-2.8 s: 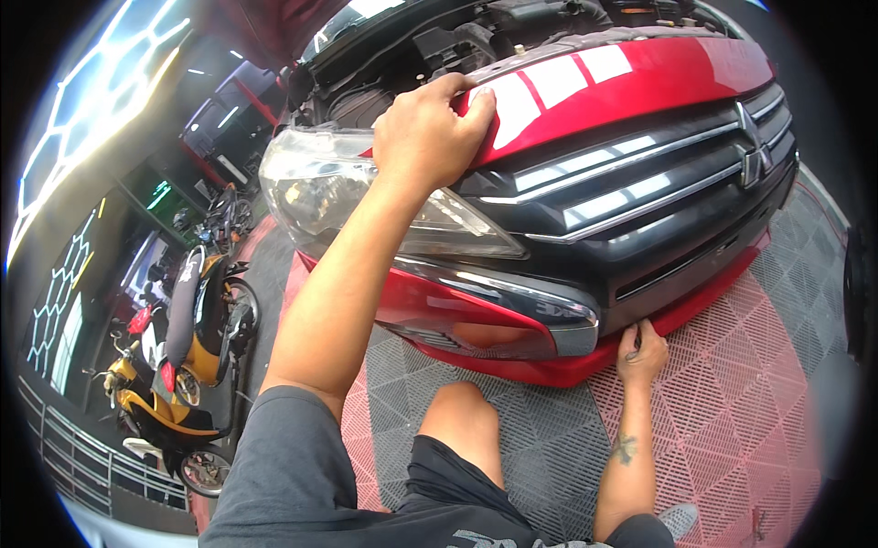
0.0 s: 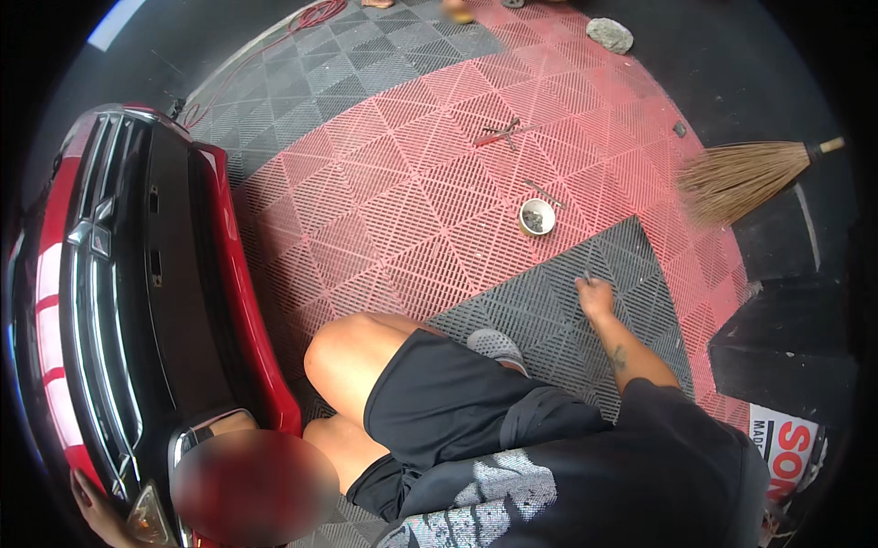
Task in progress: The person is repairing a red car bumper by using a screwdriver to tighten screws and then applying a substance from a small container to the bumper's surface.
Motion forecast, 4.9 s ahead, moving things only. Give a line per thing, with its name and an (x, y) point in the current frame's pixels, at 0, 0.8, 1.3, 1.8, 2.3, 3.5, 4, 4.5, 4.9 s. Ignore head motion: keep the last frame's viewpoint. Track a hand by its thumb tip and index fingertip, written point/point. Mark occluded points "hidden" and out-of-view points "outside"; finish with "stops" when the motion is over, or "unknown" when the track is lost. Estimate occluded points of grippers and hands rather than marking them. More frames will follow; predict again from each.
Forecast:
small white and yellow tub of clips: (536, 218) (536, 218) (536, 218) (536, 218) (536, 218) (279, 299) (298, 378) (313, 377) (331, 377)
thin dark screwdriver: (587, 277) (567, 237) (567, 237) (567, 237) (567, 237) hidden hidden hidden hidden
left hand: (76, 471)/(70, 465) (71, 469)/(87, 486) (75, 484)/(76, 487) stops
right hand: (580, 279)/(580, 291) (559, 302)/(565, 277) (555, 307)/(564, 274) (562, 291)/(564, 278) (564, 248)/(569, 259) (301, 276)/(326, 282) (307, 358)/(332, 361) (307, 364)/(297, 360) (324, 365)/(321, 362)

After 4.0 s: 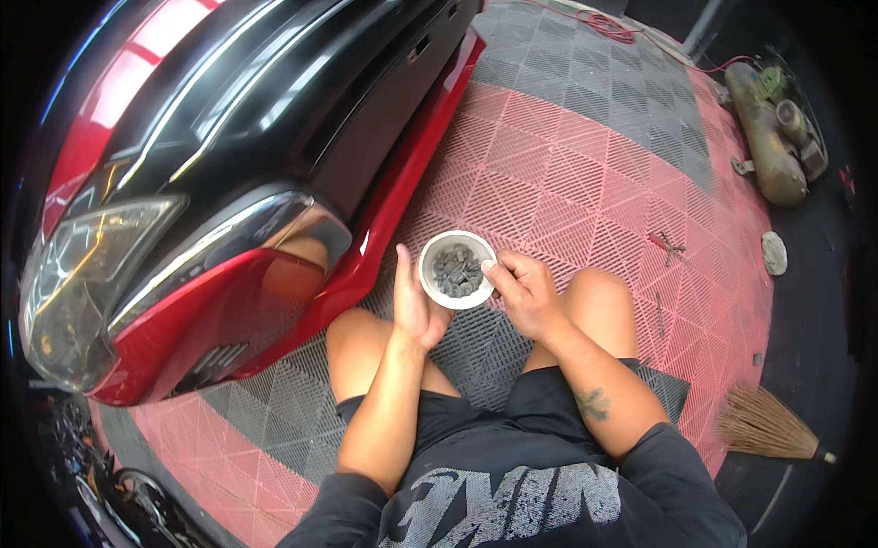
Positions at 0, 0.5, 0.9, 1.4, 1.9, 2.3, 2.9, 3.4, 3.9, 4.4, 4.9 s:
small white and yellow tub of clips: (457, 270) (452, 280) (466, 295) (451, 276) (441, 268) (434, 255) (441, 242) (452, 264) (459, 268) stops
small grey plastic clip: hidden hidden hidden (492, 257) (524, 229) (518, 228) (461, 287) hidden hidden hidden hidden
left hand: (402, 246)/(455, 237) (410, 242)/(451, 242) (439, 246)/(472, 261) (409, 236)/(456, 239) (398, 236)/(441, 234) (395, 241)/(446, 227) (418, 242)/(453, 233) (410, 242)/(453, 232) (414, 243)/(457, 236) stops
right hand: (486, 264)/(497, 285) (482, 268)/(483, 256) (475, 280)/(472, 275) (493, 270)/(486, 250) (534, 238)/(516, 222) (527, 234)/(510, 218) (471, 292)/(465, 275) (509, 263)/(510, 255) (509, 255)/(508, 248) (512, 256)/(512, 252) (512, 259)/(516, 259)

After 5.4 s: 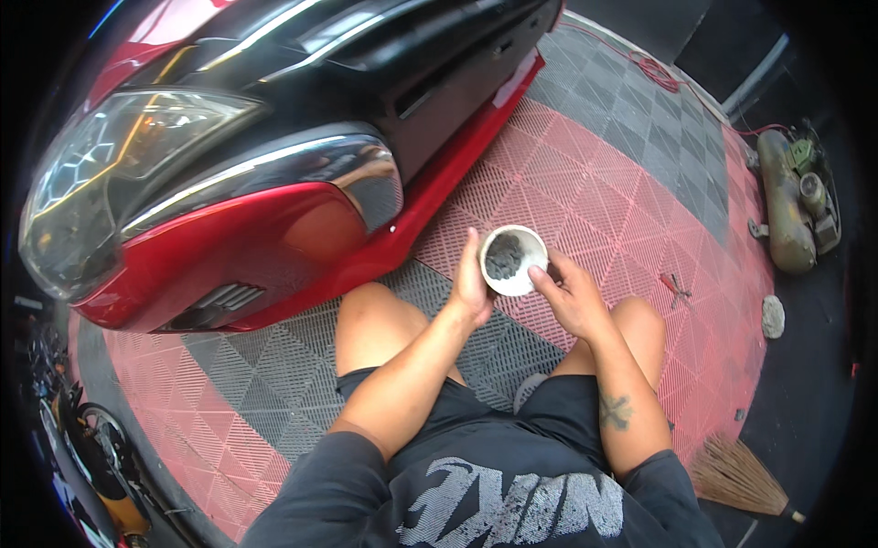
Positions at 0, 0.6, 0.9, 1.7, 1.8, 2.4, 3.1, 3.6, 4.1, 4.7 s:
small white and yellow tub of clips: (513, 260) (489, 251) (463, 245) (466, 245) (470, 244) (465, 247) (487, 262) (496, 272) (511, 279) (525, 267)
thin dark screwdriver: hidden hidden hidden (630, 401) (630, 401) hidden hidden (575, 226) (561, 274) (570, 266)
left hand: (465, 229)/(509, 233) (454, 225)/(489, 227) (455, 235)/(489, 229) (463, 236)/(488, 231) (465, 234)/(489, 230) (455, 237)/(486, 234) (448, 245)/(479, 260) (455, 247)/(492, 268) (450, 272)/(469, 282) (199, 303)/(205, 295)
right hand: (531, 270)/(534, 253) (641, 230)/(633, 220) (688, 330)/(686, 331) (596, 412)/(604, 412) (597, 410)/(605, 411) (592, 408)/(598, 411) (635, 348)/(624, 357) (582, 236)/(572, 233) (525, 282)/(521, 264) (539, 275)/(536, 257)

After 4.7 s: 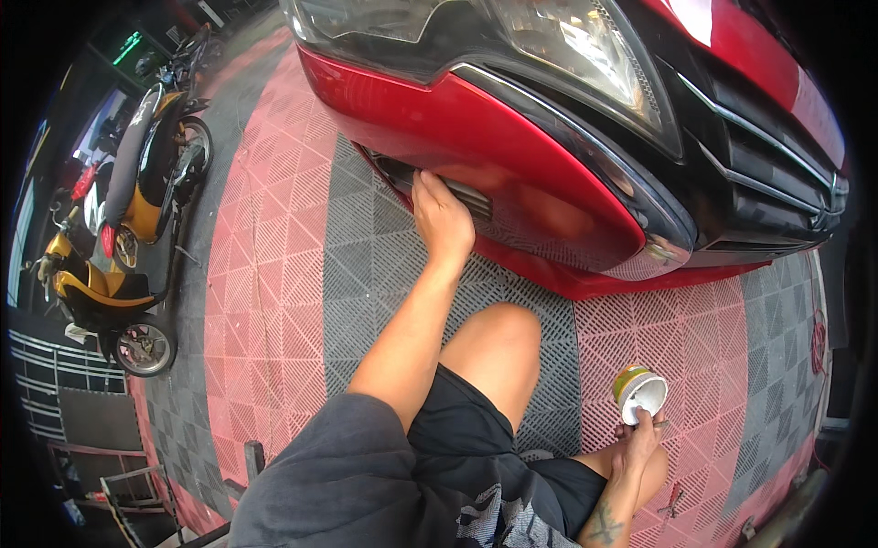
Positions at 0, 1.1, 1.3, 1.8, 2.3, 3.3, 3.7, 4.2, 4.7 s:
small white and yellow tub of clips: (639, 393) (667, 521) (725, 546) outside outside (92, 138) (92, 109) (98, 133) (125, 240)
left hand: (426, 171)/(429, 165) (314, 370)/(317, 375) (239, 458)/(238, 458) (175, 323)/(185, 331) (163, 266)/(170, 277) (213, 119)/(215, 127) (213, 140)/(215, 149) (215, 118)/(217, 127) (201, 137)/(201, 148)
right hand: (642, 409)/(651, 394) (677, 536)/(687, 511) outside/(737, 539) outside (238, 484)/(290, 459) (77, 135)/(79, 139) (78, 110)/(76, 119) (83, 136)/(86, 143) (105, 251)/(112, 263)

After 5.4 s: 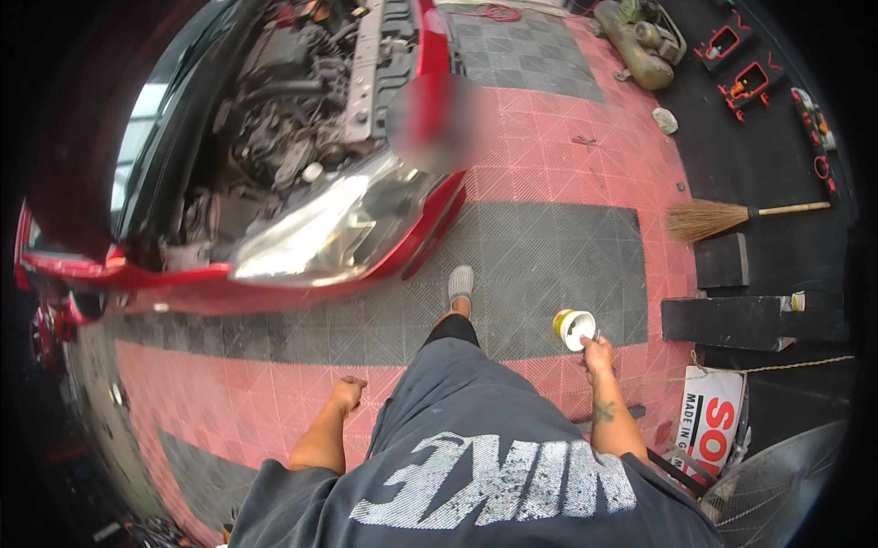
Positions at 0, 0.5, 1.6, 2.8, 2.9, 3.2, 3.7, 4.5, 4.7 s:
small white and yellow tub of clips: (575, 329) (603, 345) (637, 87) outside outside outside outside outside outside
left hand: (365, 381)/(365, 387) (487, 161)/(477, 169) (496, 49)/(491, 58) outside outside outside outside outside outside
right hand: (584, 338)/(583, 337) (603, 340)/(603, 344) (636, 84)/(638, 87) outside outside outside outside outside outside

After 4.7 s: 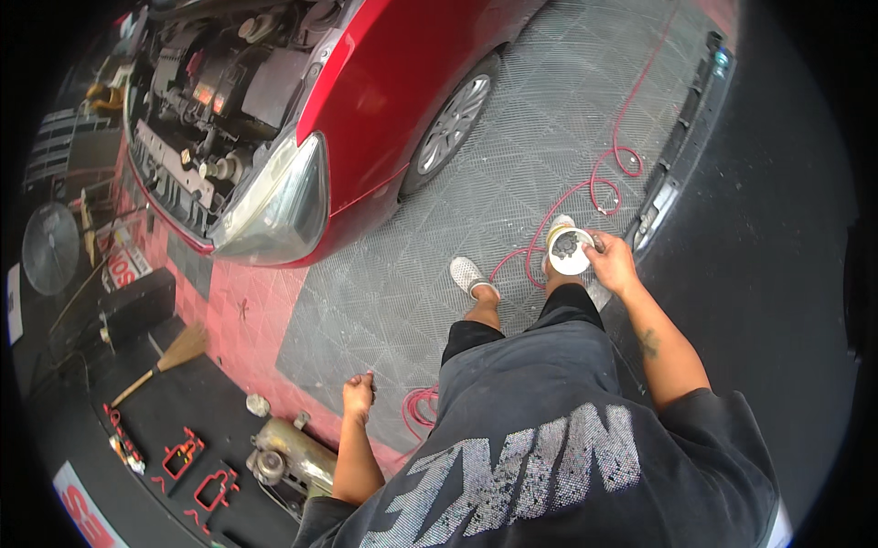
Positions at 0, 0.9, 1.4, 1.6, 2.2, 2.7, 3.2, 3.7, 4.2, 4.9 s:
small white and yellow tub of clips: (569, 249) (507, 185) (493, 181) stops
thin dark screwdriver: (597, 242) (511, 175) (489, 162) (499, 140) (513, 148) stops
short silver metal socket: hidden hidden hidden (504, 152) (523, 162) stops
small grey plastic clip: hidden hidden hidden hidden hidden hidden (487, 177) (477, 205) (453, 192) (413, 207)
left hand: (369, 373)/(370, 386) (465, 214)/(460, 212) (457, 203)/(453, 204) (470, 196)/(466, 194) (490, 193)/(489, 191) (491, 187)/(491, 187) (486, 179)/(482, 177) (476, 210)/(474, 207) (450, 198)/(447, 194) (413, 212)/(410, 210)
right hand: (587, 246)/(586, 232) (514, 179)/(508, 175) (492, 165)/(493, 162) (506, 153)/(504, 147) (530, 158)/(524, 148) (529, 153)/(521, 143) (492, 177)/(486, 175) (481, 205)/(477, 203) (459, 192)/(457, 189) (417, 165)/(423, 173)

